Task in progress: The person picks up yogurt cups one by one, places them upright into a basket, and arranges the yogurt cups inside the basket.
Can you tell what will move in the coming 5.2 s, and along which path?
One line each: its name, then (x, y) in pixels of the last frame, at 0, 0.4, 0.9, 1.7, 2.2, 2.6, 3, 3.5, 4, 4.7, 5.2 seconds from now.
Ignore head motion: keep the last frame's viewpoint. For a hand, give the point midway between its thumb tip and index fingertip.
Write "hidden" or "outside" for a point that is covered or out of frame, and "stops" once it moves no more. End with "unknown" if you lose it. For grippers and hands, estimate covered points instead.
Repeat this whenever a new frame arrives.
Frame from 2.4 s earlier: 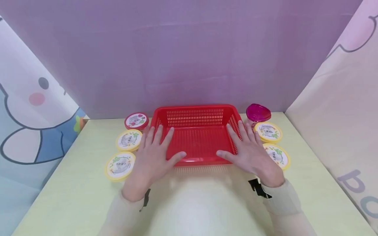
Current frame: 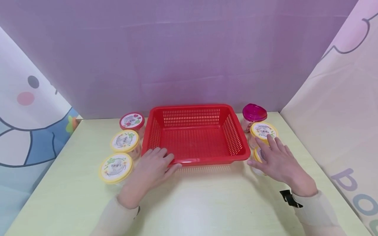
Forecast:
yogurt cup with yellow lid: (266, 160) (266, 160) (265, 160) (265, 160) (265, 160) (266, 160) (265, 158) (266, 154) (268, 148) (266, 141) (264, 138)
right hand: (250, 150) (252, 152) (253, 154) (252, 155) (252, 155) (251, 155) (252, 154) (254, 149) (254, 144) (253, 137) (252, 135)

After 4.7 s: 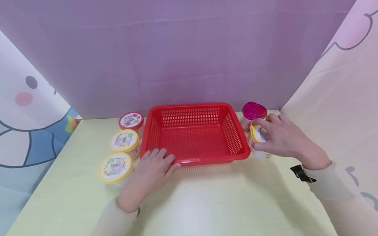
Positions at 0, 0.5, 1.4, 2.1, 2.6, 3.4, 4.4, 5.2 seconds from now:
yogurt cup with yellow lid: (264, 140) (262, 137) (247, 134) (232, 135) (222, 137) (211, 140) (198, 143) (197, 143)
right hand: (252, 136) (251, 133) (236, 130) (221, 131) (211, 135) (200, 141) (186, 147) (186, 149)

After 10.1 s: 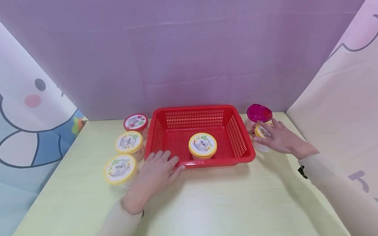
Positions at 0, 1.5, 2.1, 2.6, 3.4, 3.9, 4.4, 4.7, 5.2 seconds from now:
yogurt cup with yellow lid: (266, 137) (267, 142) (266, 139) (265, 136) (264, 132) (264, 129) (259, 128) (256, 129) (249, 130)
right hand: (256, 131) (254, 136) (252, 136) (252, 133) (252, 128) (252, 125) (248, 125) (244, 125) (238, 126)

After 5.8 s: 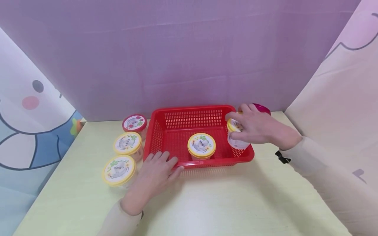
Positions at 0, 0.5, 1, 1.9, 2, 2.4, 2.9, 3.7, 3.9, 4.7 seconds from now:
yogurt cup with yellow lid: (240, 132) (234, 133) (228, 137) (225, 142) (225, 142) (225, 143) (224, 144) stops
right hand: (229, 130) (222, 130) (217, 135) (214, 141) (214, 141) (214, 144) (212, 146) stops

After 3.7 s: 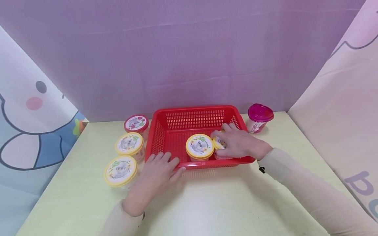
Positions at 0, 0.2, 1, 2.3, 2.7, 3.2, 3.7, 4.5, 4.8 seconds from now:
right hand: (213, 147) (212, 148) (213, 149) (216, 131) (221, 126) (226, 120) (232, 115) (242, 109) (245, 108)

